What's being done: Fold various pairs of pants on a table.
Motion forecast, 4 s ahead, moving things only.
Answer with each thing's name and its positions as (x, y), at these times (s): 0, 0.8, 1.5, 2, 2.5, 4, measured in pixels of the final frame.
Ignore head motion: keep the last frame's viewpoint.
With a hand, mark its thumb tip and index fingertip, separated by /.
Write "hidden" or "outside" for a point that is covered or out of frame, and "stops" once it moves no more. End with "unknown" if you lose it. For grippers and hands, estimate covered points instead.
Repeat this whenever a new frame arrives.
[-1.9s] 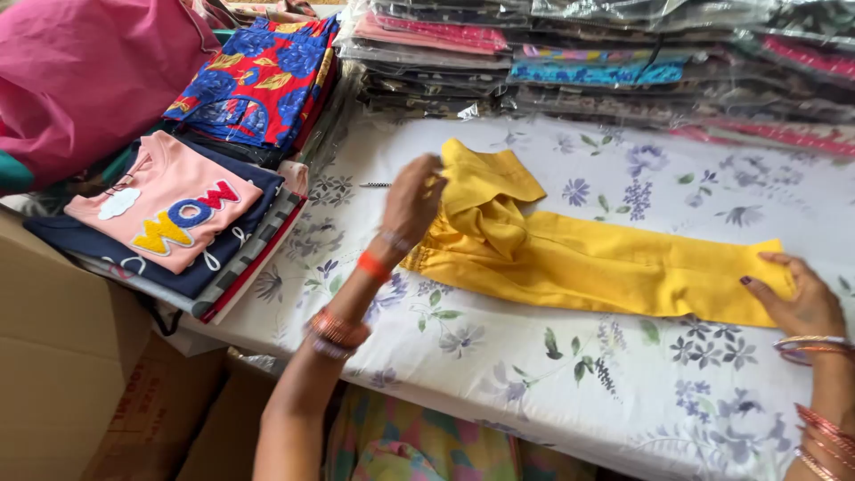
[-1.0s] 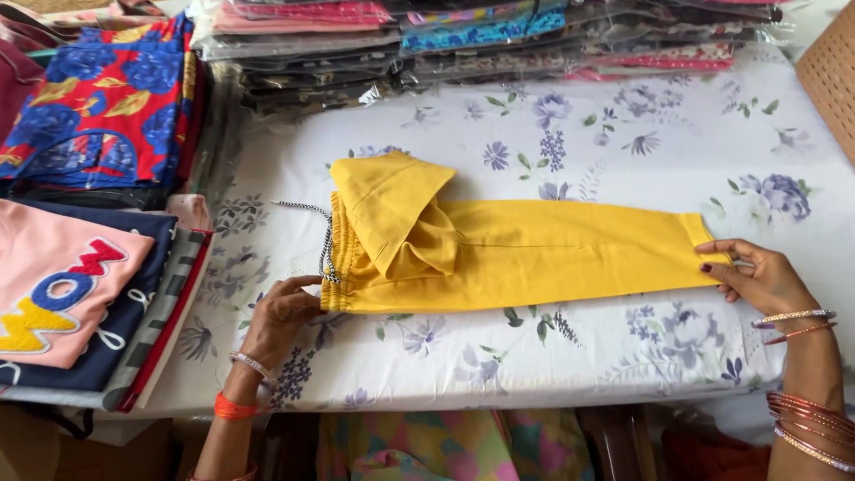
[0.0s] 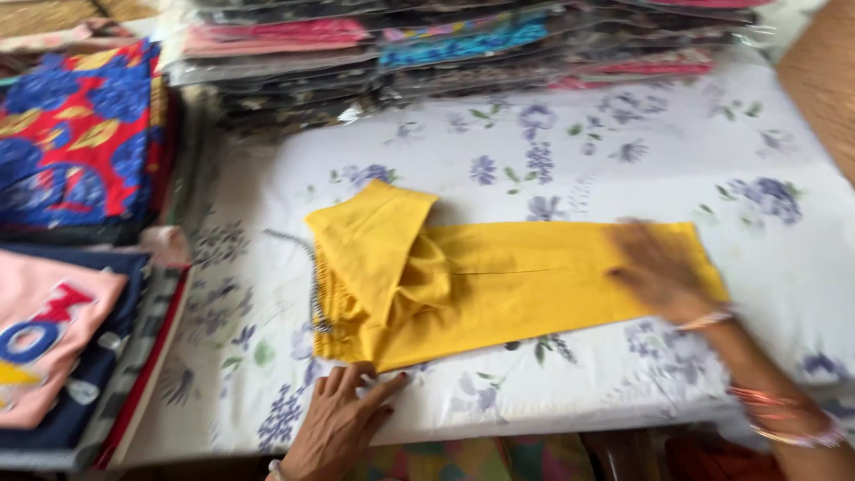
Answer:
yellow cargo pants: (501, 283) (477, 292) (469, 282) (473, 286) (475, 289) (489, 277)
left hand: (386, 412)/(403, 373) (358, 364)/(346, 363) (294, 239)/(283, 229) (334, 254)/(314, 244) (344, 253)/(341, 248) (359, 257)/(368, 242)
right hand: (613, 279)/(613, 232) (401, 195)/(391, 192) (505, 321)/(477, 313) (475, 254)/(457, 228) (474, 250)/(465, 215) (659, 243)/(672, 207)

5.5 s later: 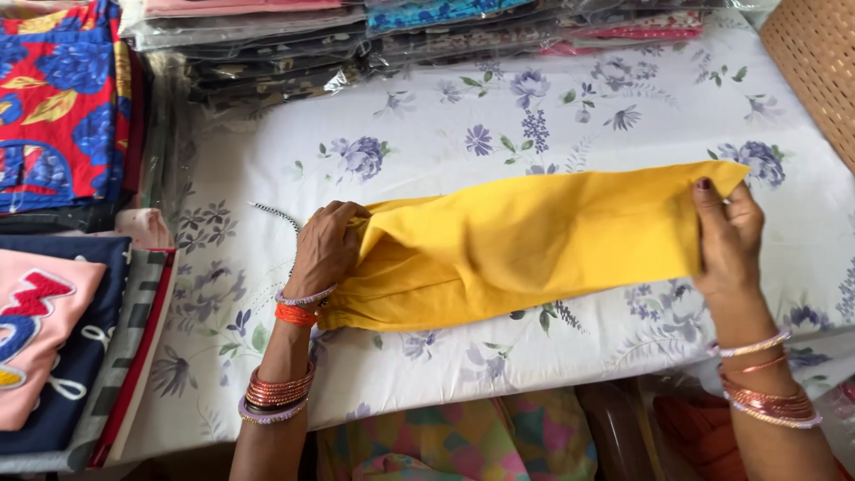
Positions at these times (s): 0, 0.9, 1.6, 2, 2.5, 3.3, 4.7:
yellow cargo pants: (521, 247) (512, 248) (509, 245) (522, 247) (497, 251) (492, 239) (492, 239)
left hand: (353, 228)/(362, 213) (397, 284)/(392, 264) (364, 301)/(366, 290) (350, 308)/(366, 292) (336, 345)/(361, 324) (455, 237)/(454, 193) (374, 206)/(360, 170)
right hand: (700, 189)/(700, 176) (694, 203)/(688, 180) (676, 228)/(677, 196) (697, 231)/(696, 200) (689, 236)/(688, 213) (524, 233)/(536, 177) (639, 197)/(658, 157)

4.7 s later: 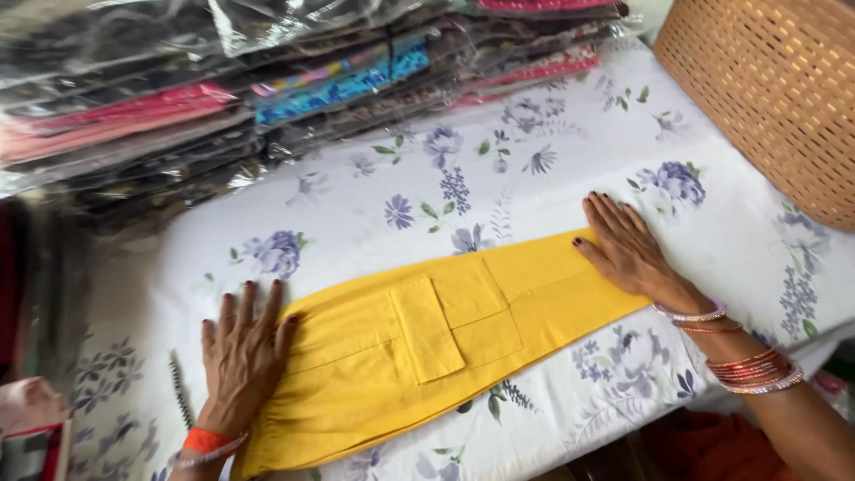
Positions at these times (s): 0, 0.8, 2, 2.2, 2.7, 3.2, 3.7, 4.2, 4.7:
yellow cargo pants: (434, 334) (434, 334) (429, 320) (438, 317) (372, 423) (418, 333) (413, 344) stops
left hand: (294, 320)/(274, 282) (427, 393)/(404, 326) (266, 411)/(264, 390) (244, 388)/(240, 366) (133, 404)/(131, 397) (234, 311)/(232, 304) (409, 318)/(384, 271) (284, 341)/(258, 298) (362, 312)/(332, 267)
right hand: (574, 248)/(585, 204) (443, 373)/(434, 306) (541, 340)/(558, 238) (529, 369)/(520, 295) (629, 272)/(621, 264) (590, 237)/(597, 230) (470, 301)/(470, 250) (568, 250)/(577, 206) (506, 270)/(520, 217)

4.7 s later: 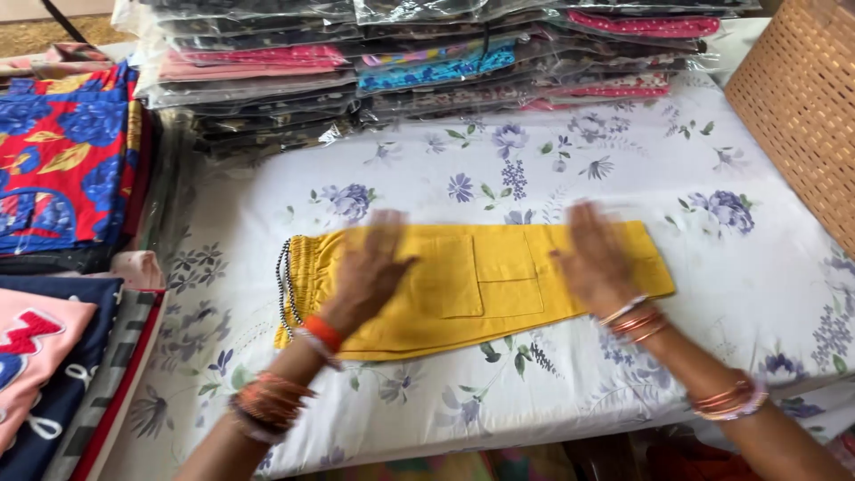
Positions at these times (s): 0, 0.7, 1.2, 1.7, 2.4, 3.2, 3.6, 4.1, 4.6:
yellow cargo pants: (461, 283) (461, 283) (461, 283) (461, 283) (476, 283) (481, 301) (469, 303) stops
left hand: (417, 260)/(400, 216) (341, 255)/(332, 222) (474, 316)/(471, 267) (377, 376)/(372, 309) (321, 333)/(324, 319) (242, 260)/(242, 259) (318, 252)/(310, 256) (458, 303)/(431, 248) (353, 297)/(328, 252)
right hand: (552, 252)/(574, 206) (621, 237)/(635, 201) (471, 318)/(477, 259) (643, 267)/(652, 227) (638, 263)/(658, 219) (706, 242)/(706, 230) (633, 249)/(644, 241) (445, 325)/(437, 274) (616, 264)/(628, 226)

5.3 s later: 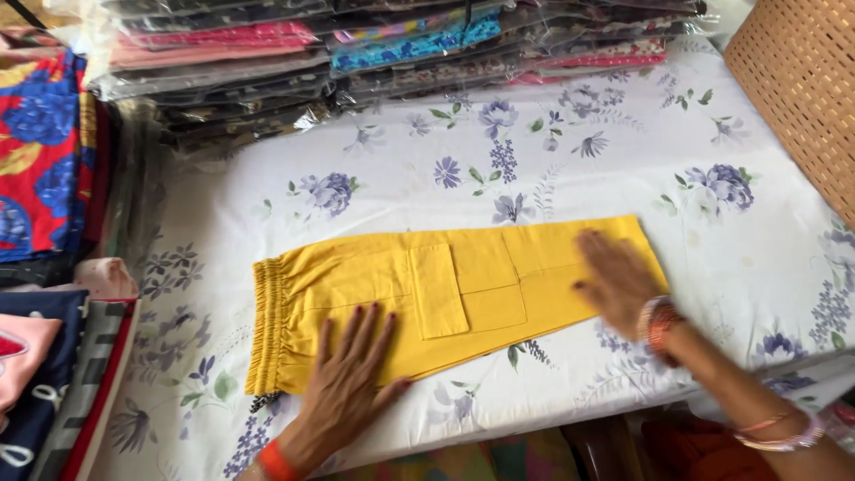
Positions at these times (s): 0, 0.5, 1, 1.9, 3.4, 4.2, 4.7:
yellow cargo pants: (448, 294) (448, 294) (448, 294) (440, 302) (397, 315) (381, 310) (381, 310)
left hand: (413, 383)/(390, 314) (427, 275)/(415, 239) (337, 248)/(318, 212) (478, 283)/(466, 232) (413, 246)/(442, 239) (401, 247)/(415, 240) (423, 259)/(434, 244)
right hand: (574, 284)/(582, 236) (485, 273)/(492, 220) (608, 218)/(622, 180) (612, 259)/(643, 250) (536, 246)/(528, 226) (489, 296)/(484, 245) (499, 304)/(497, 255)

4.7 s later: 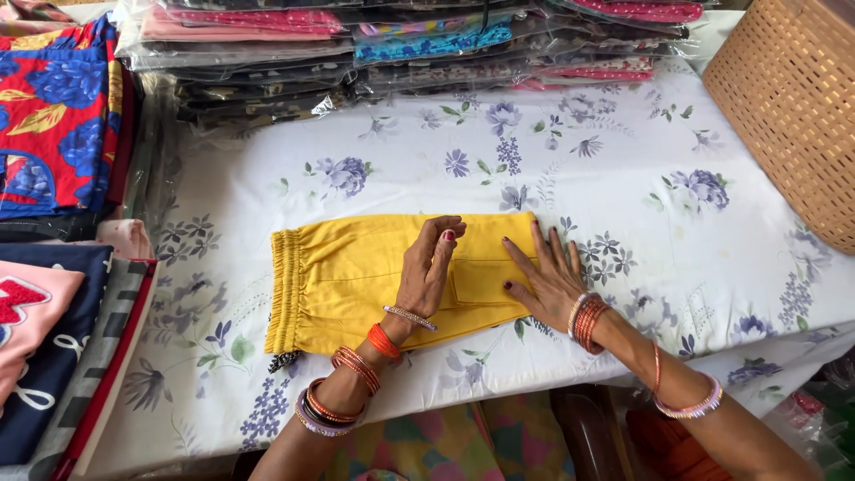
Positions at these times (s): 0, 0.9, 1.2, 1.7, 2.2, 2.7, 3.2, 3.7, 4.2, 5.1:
yellow cargo pants: (405, 278) (417, 276) (424, 276) (434, 283) (474, 276) (417, 279) (424, 271) (425, 273) (423, 281) (421, 281)
left hand: (449, 233)/(456, 223) (476, 248)/(478, 244) (482, 266)/(480, 252) (519, 340)/(480, 277) (550, 320)/(531, 269) (480, 295)/(483, 319) (445, 300)/(457, 289) (447, 302)/(459, 286) (448, 329)/(464, 315) (395, 278)/(373, 236)
right hand: (508, 288)/(507, 242) (547, 268)/(552, 227) (549, 263)/(541, 236) (552, 261)/(537, 228) (593, 233)/(567, 194) (418, 269)/(404, 239) (401, 292)/(380, 241) (482, 230)/(479, 204) (500, 197)/(466, 187) (437, 247)/(438, 203)

